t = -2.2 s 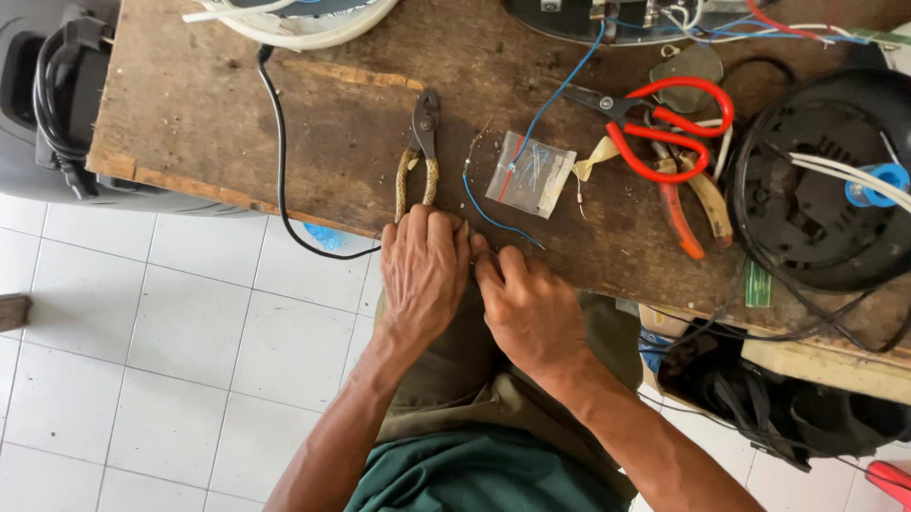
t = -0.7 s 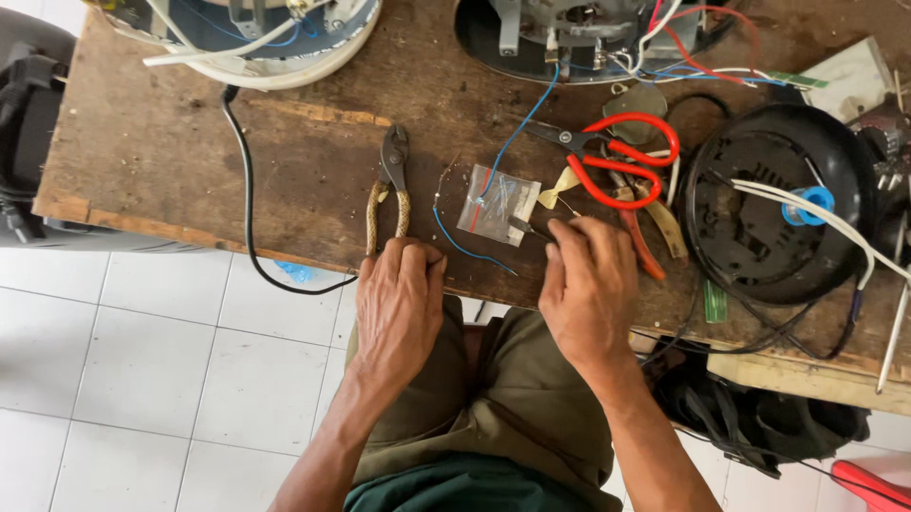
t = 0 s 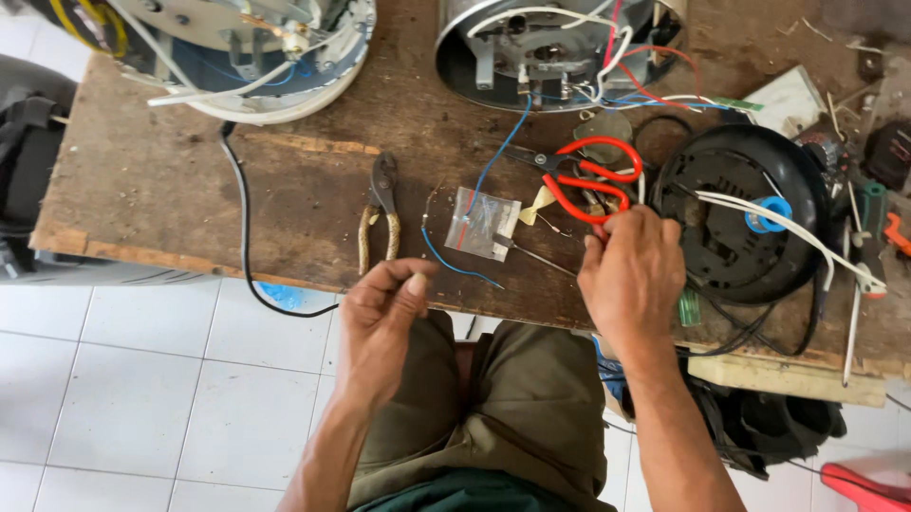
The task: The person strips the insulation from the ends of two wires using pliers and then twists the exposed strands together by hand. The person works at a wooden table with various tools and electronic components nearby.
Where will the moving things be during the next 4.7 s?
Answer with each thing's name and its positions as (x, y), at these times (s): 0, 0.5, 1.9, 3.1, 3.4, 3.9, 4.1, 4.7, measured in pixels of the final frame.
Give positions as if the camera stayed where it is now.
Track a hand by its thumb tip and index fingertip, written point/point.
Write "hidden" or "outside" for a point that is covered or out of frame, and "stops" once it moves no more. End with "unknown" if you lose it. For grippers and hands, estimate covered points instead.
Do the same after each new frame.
cutting pliers with red and yellow handles: (602, 240) (594, 245) (511, 297) stops
thin metal file: (541, 257) (515, 261) stops
tiny metal wire connector: (431, 269) (439, 273) (456, 266) stops
left hand: (419, 277)/(428, 267) (435, 277)/(444, 273) (446, 272)/(450, 277) (448, 275)/(455, 272) (447, 273)/(456, 270) (450, 277)/(456, 274) stops
right hand: (589, 241)/(610, 230) (590, 252)/(608, 252) (522, 314)/(526, 307) (512, 310)/(533, 319) (514, 311)/(529, 321) (519, 308)/(532, 316) (522, 309)/(535, 321) (500, 314)/(528, 330)

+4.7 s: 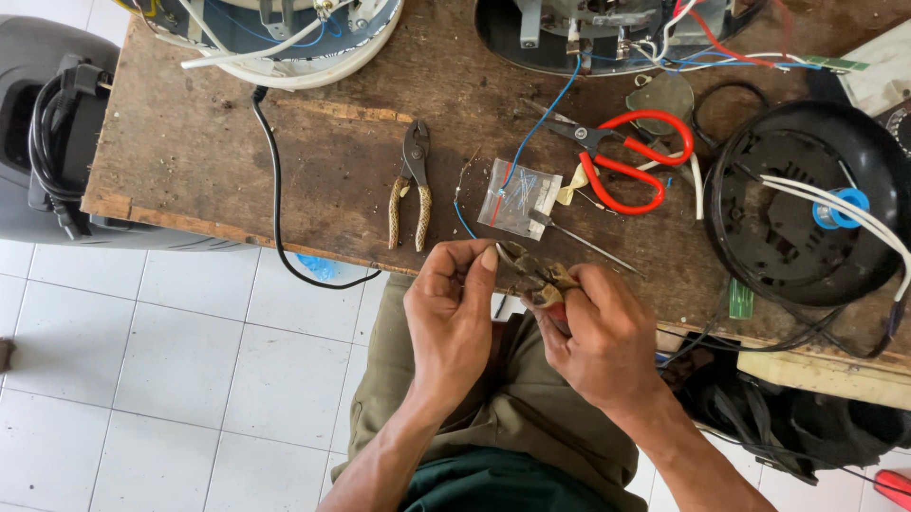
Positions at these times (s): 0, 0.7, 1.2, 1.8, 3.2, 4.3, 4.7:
cutting pliers with red and yellow handles: (542, 282) (565, 262) (555, 272) (554, 276) (569, 219) (567, 215) (592, 225)
tiny metal wire connector: (495, 245) (488, 248) (493, 240) (496, 242) (511, 263) (503, 250) (493, 247)
left hand: (491, 251)/(496, 250) (479, 250)/(486, 251) (482, 247)/(489, 255) (485, 250)/(489, 251) (510, 271)/(514, 274) (498, 256)/(501, 258) (483, 254)/(488, 254)
right hand: (536, 296)/(566, 315) (535, 292)/(558, 301) (537, 302)/(561, 293) (553, 300)/(567, 300) (523, 265)/(511, 260) (562, 251)/(608, 234) (604, 248)/(616, 255)

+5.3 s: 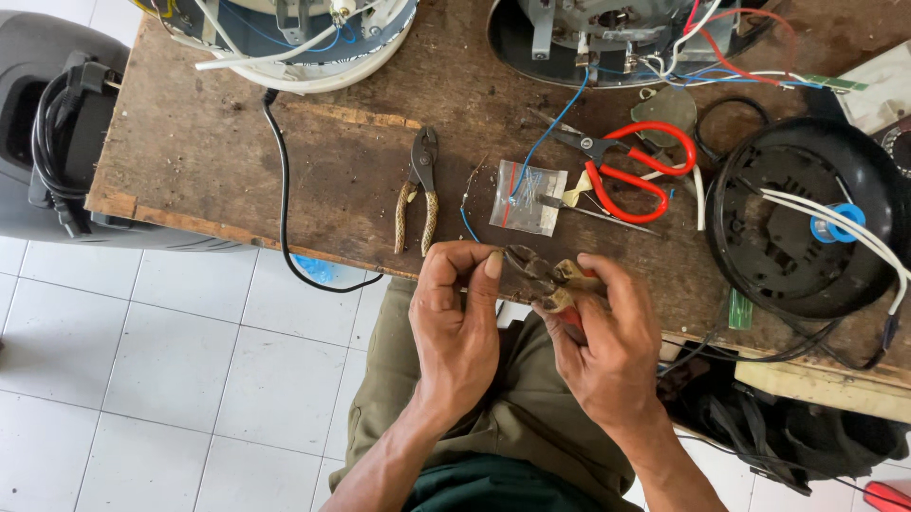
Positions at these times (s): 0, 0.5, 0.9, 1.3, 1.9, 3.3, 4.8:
slip-joint pliers with worn yellowish handles: (420, 181) (420, 181) (420, 181) (420, 181) (420, 181) (420, 181) (398, 184)
cutting pliers with red and yellow handles: (557, 284) (555, 287) (550, 293) (550, 292) (584, 241) (574, 245) (574, 245)
left hand: (489, 259)/(493, 264) (491, 261)/(496, 268) (492, 263)/(496, 268) (490, 258)/(495, 258) (492, 253)/(498, 251) (379, 256)/(388, 258) (384, 259)/(394, 271)
right hand: (541, 306)/(565, 295) (540, 306)/(577, 324) (533, 310)/(561, 322) (524, 311)/(548, 315) (563, 264)/(598, 263) (430, 272)/(432, 248) (400, 249)/(394, 204)

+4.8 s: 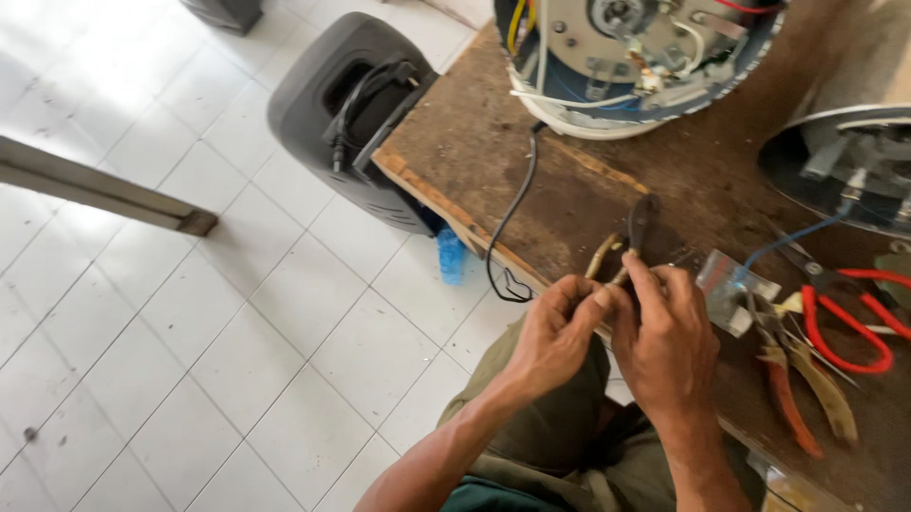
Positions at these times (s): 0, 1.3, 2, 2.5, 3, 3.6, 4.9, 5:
slip-joint pliers with worn yellowish handles: (633, 245) (672, 310) (614, 266) (658, 282) stops
cutting pliers with red and yellow handles: (791, 367) (791, 367) (791, 367) (814, 370) (688, 384) (800, 374) (840, 384) (840, 384)
tiny metal wire connector: hidden hidden hidden (661, 281) (662, 284) (654, 289) (716, 344) (711, 340)
left hand: (605, 293)/(604, 307) (652, 282)/(648, 294) (601, 281)/(606, 288) (652, 283)/(658, 291) (657, 290)/(658, 292) (646, 293)/(650, 300) (707, 347)/(712, 341) (703, 340)/(711, 340)
right hand: (615, 294)/(628, 257) (660, 330)/(678, 316) (625, 304)/(644, 265) (782, 381)/(825, 385) (654, 411)/(652, 404) (758, 393)/(792, 392) (732, 348)/(733, 345) (729, 347)/(731, 344)

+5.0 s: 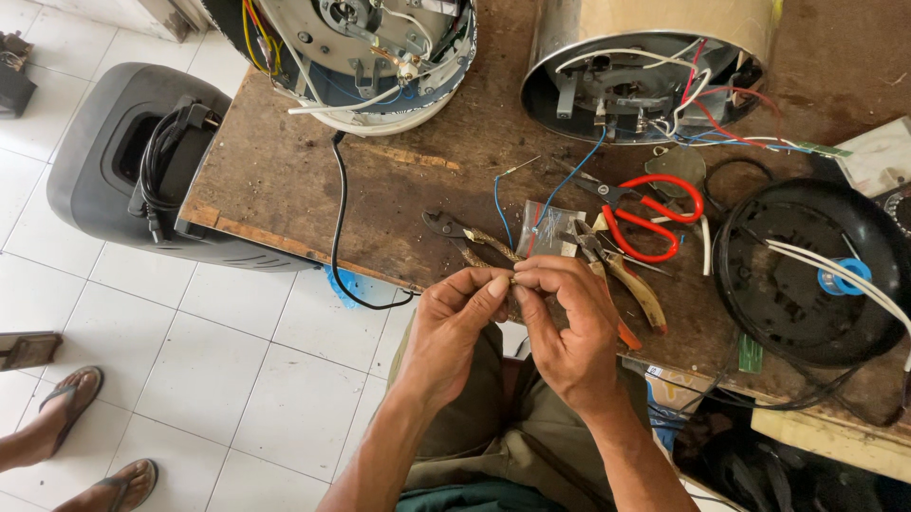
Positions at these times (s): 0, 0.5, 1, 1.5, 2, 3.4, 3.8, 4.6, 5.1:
slip-joint pliers with worn yellowish handles: (467, 238) (467, 238) (467, 238) (467, 238) (467, 238) (527, 306) (492, 321) (497, 317) (504, 317)
tiny metal wire connector: (510, 277) (488, 276) (498, 274) (505, 274) (475, 262) (440, 267) (457, 271) (472, 279) (471, 274)
left hand: (507, 278)/(518, 274) (479, 271)/(493, 278) (490, 271)/(504, 276) (499, 276)/(509, 280) (468, 263)/(473, 265) (435, 274)/(442, 259) (449, 278)/(456, 267) (468, 285)/(471, 275) (462, 278)/(478, 268)
right hand: (517, 280)/(517, 277) (491, 289)/(499, 281) (504, 276)/(505, 273) (514, 280)/(509, 278) (592, 289)/(617, 271) (499, 333)/(490, 321) (484, 346)/(470, 327) (488, 336)/(485, 312) (494, 337)/(479, 329)

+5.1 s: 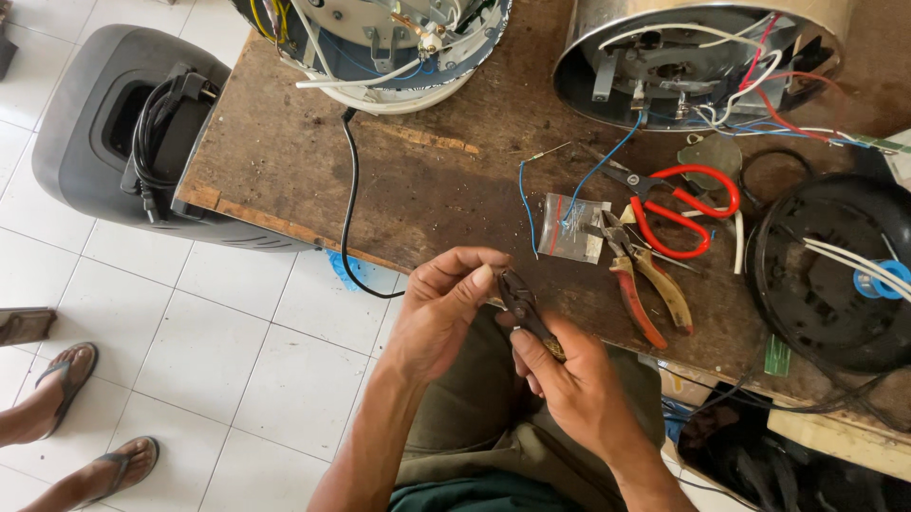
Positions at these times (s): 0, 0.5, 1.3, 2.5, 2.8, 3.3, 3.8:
slip-joint pliers with worn yellowish handles: (527, 313) (522, 320) (524, 328) (519, 357) (503, 323) (499, 312) (502, 313)
thin metal file: (665, 259) (665, 259) (665, 259) (665, 259) (665, 259) (655, 244) (647, 231)
tiny metal wire connector: (497, 269) (501, 280) (505, 291) hidden hidden hidden hidden
left hand: (488, 273)/(504, 262) (492, 281)/(505, 272) (497, 292)/(508, 293) (525, 333)/(530, 311) (527, 342)/(525, 347) (514, 315)/(506, 341) (514, 318)/(511, 332)
right hand: (518, 335)/(500, 325) (517, 342)/(511, 313) (510, 343)/(517, 341) (503, 409)/(502, 417) (484, 399)/(482, 401) (687, 265)/(663, 246) (680, 263)/(669, 236)

